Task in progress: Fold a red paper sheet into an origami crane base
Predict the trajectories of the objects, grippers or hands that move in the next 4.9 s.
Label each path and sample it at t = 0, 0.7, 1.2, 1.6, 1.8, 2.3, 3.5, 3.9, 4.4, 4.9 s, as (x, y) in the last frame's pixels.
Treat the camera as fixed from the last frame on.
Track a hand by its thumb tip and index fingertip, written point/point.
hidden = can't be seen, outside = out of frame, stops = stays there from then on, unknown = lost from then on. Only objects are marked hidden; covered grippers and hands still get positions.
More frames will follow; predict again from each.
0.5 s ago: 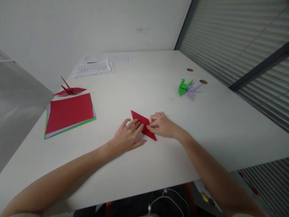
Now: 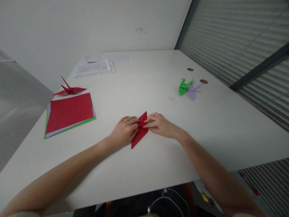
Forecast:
left hand: (138, 129)/(138, 130) (142, 135)/(141, 133) (139, 131)/(138, 132) (143, 140)/(145, 134) (141, 136)/(145, 132) (143, 139)/(144, 137) (143, 139)/(146, 134) stops
right hand: (149, 128)/(142, 129) (144, 133)/(142, 132) (144, 132)/(142, 129) (147, 128)/(146, 130) (146, 127)/(146, 129) (144, 125)/(147, 126) stops

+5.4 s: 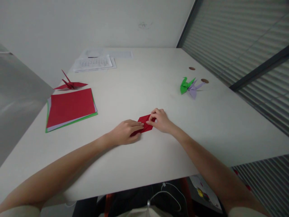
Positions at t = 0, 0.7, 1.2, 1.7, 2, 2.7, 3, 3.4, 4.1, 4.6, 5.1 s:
left hand: (140, 134)/(146, 129) (142, 140)/(143, 134) (137, 129)/(144, 126) (143, 139)/(148, 128) (143, 140)/(148, 129) (144, 138)/(147, 128) (144, 138)/(147, 128) (144, 138)/(147, 129) (143, 132)/(146, 125) (142, 126)/(141, 117) (137, 124)/(138, 122)
right hand: (146, 122)/(149, 123) (145, 122)/(149, 122) (145, 122)/(148, 123) (145, 122)/(149, 122) (145, 122)/(149, 122) (145, 121)/(152, 121) (147, 119)/(154, 117) (148, 119)/(154, 114) (150, 124)/(150, 119) (147, 122)/(144, 118) (147, 125)/(144, 119)

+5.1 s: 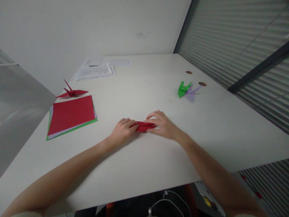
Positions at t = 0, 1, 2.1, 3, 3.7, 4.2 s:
folded red origami paper: (142, 127) (143, 133) (142, 124) stops
right hand: (147, 130)/(143, 124) (146, 132)/(144, 132) (145, 127)/(144, 129) (143, 126)/(144, 128) (142, 126)/(144, 127) (142, 125)/(146, 126)

